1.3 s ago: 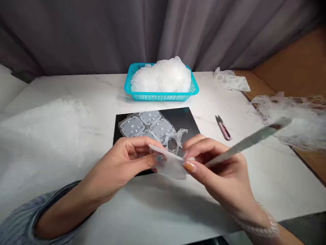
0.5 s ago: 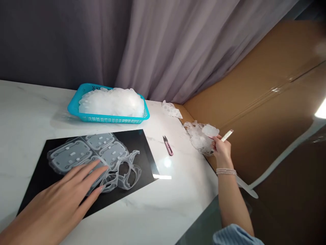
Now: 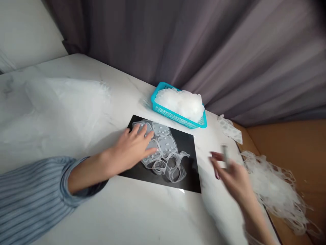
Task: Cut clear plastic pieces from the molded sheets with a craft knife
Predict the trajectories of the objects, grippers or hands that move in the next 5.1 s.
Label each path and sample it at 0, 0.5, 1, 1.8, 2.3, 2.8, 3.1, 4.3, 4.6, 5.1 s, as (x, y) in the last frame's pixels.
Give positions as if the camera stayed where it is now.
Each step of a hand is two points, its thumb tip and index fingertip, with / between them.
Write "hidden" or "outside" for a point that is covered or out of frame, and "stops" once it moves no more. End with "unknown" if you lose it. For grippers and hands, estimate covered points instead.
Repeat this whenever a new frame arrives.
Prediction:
craft knife with white wrapped handle: (225, 157) (191, 181) (218, 166) (190, 170) (193, 190) (184, 187) (176, 193) (219, 154) (222, 154) (237, 119)
clear molded plastic sheet, partly cut: (160, 151) (159, 151) (152, 157) (150, 152) (150, 152) (150, 152) (150, 152) (146, 150) (147, 151) (144, 157)
clear square plastic piece: (168, 145) (168, 146) (164, 151) (163, 149) (163, 149) (163, 149) (163, 149) (189, 158) (191, 157) hidden
clear square plastic piece: (160, 129) (158, 130) (146, 138) stops
left hand: (153, 147)/(153, 132) (147, 141)/(144, 133) (162, 185)/(160, 162) (160, 187)/(161, 162) (158, 187)/(160, 162) (161, 185)/(157, 161) (159, 187)/(156, 162) (165, 176)/(171, 169) (158, 179)/(171, 172) (162, 184)/(161, 182)
right hand: (216, 161)/(215, 160) (201, 184)/(191, 179) (225, 150)/(199, 161) (168, 163)/(161, 160) (172, 172)/(163, 167) (167, 169)/(158, 160) (163, 170)/(154, 161) (213, 149)/(210, 144) (217, 150)/(211, 147) (217, 102)/(217, 97)

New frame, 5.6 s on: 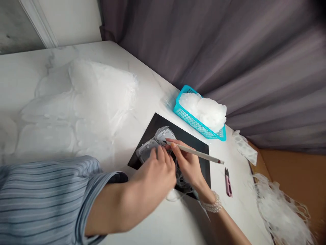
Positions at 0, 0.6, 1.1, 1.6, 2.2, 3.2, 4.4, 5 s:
craft knife with white wrapped handle: (195, 152) (193, 154) (189, 158) (183, 173) (219, 144) (258, 159) (261, 166) (229, 165)
clear molded plastic sheet, partly cut: (166, 151) (165, 147) (165, 147) (165, 147) (176, 161) (183, 168) (171, 163) (174, 148)
clear square plastic piece: (165, 136) (166, 136) (166, 136) (166, 136) (182, 138) (210, 153) hidden hidden
clear square plastic piece: hidden hidden hidden hidden hidden hidden (172, 172) (172, 159)
left hand: (165, 171)/(170, 156) (158, 172)/(164, 156) (156, 174)/(161, 159) (162, 171)/(159, 151) (160, 172)/(163, 146) (199, 148)/(209, 152) (170, 135)/(181, 128) (162, 115)/(163, 111)
right hand: (172, 144)/(165, 140) (170, 148)/(164, 145) (169, 149)/(161, 148) (167, 154)/(161, 147) (204, 138)/(202, 134) (244, 149)/(239, 145) (229, 141)/(219, 130) (222, 147)/(215, 138)

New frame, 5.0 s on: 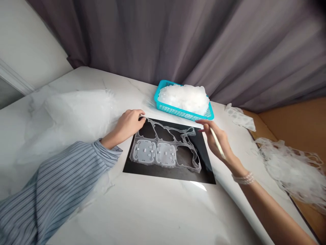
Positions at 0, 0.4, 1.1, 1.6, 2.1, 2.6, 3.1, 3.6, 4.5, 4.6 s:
craft knife with white wrapped handle: (216, 142) (187, 194) (209, 188) (203, 185) (200, 200) (193, 201) (188, 194) (192, 183) (240, 142) (235, 140)
clear square plastic piece: (166, 154) (177, 152) (177, 152) (177, 152) (177, 152) (177, 152) (177, 152) (177, 152) (207, 156) (204, 154)
left hand: (144, 117)/(145, 113) (147, 159)/(152, 153) (167, 182)/(171, 164) (166, 182)/(170, 164) (166, 180)/(169, 164) (165, 181)/(170, 164) (168, 185)/(168, 167) (172, 187)/(170, 162) (186, 155)/(185, 161) (184, 154)/(188, 162)
right hand: (205, 126)/(198, 121) (186, 176)/(177, 162) (179, 170)/(173, 164) (176, 166)/(170, 162) (177, 173)/(170, 166) (177, 173)/(169, 162) (175, 170)/(168, 159) (178, 159)/(169, 152) (233, 138)/(230, 133) (229, 135)/(226, 131)

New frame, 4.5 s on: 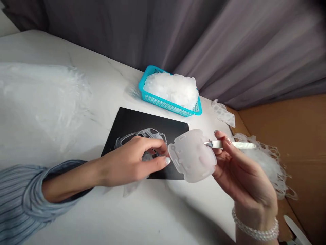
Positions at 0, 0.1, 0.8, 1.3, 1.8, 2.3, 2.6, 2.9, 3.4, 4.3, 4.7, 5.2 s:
craft knife with white wrapped handle: (230, 144) (226, 142) (216, 137) (225, 82) (201, 177) (193, 146) (208, 118) (204, 142) (198, 161) (190, 179) (189, 177) (218, 137)
clear molded plastic sheet, partly cut: (142, 140) (139, 140) (139, 140) (153, 144) (152, 150) (143, 137) (102, 97) (147, 138) (144, 132) stops
clear square plastic piece: (193, 156) (189, 154) (179, 149) hidden hidden hidden hidden hidden hidden hidden hidden hidden
clear square plastic piece: hidden hidden hidden (152, 171) (148, 164) (151, 142) (141, 113) (172, 143) (175, 142) (175, 142) (175, 142) (183, 137)
left hand: (169, 158)/(168, 165) (168, 158)/(171, 167) (165, 152)/(147, 170) (149, 161)/(161, 160) (145, 141)/(170, 142) (149, 112)/(162, 103) (112, 62)/(133, 35) (154, 133)/(157, 135) (161, 160)/(169, 150) (161, 162)/(166, 152) (164, 162)/(166, 150) (162, 162)/(169, 149)
right hand: (223, 139)/(220, 134) (219, 136)/(216, 131) (207, 132)/(201, 128) (207, 70)/(202, 63) (171, 174)/(159, 167) (168, 142)/(154, 139) (177, 114)/(154, 113) (190, 138)/(181, 139) (177, 153)/(171, 150) (175, 157)/(170, 151) (174, 156)/(168, 149) (207, 134)/(199, 131)

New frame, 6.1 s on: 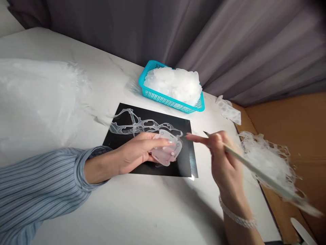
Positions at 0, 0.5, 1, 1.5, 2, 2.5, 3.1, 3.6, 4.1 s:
craft knife with white wrapped handle: (257, 171) (218, 186) (198, 159) (239, 199) (244, 199) (244, 180) (247, 189) (236, 191) (226, 181)
clear square plastic piece: (167, 148) (163, 155) (167, 157) (170, 158) (172, 160) (181, 149) (183, 150) (179, 163) (178, 155)
left hand: (173, 140)/(177, 145) (177, 157)/(176, 158) (180, 161)/(183, 166) (183, 156)/(191, 149) (182, 150)/(191, 149) (172, 153)/(184, 141) (173, 143)/(183, 140) (172, 138)/(178, 140) (174, 141)/(176, 127)
right hand: (213, 137)/(206, 147) (180, 150)/(202, 160) (185, 141)/(196, 152) (190, 160)/(217, 179) (192, 158)/(217, 176) (197, 146)/(216, 160) (197, 149)/(218, 163) (197, 160)/(222, 185) (194, 160)/(214, 178)

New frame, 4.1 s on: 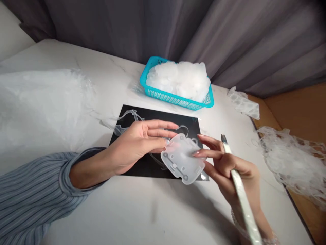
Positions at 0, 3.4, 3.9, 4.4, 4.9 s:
clear molded plastic sheet with eight pieces: hidden (10, 158) outside hidden (185, 212)
left hand: (176, 145)/(178, 129) outside outside unknown

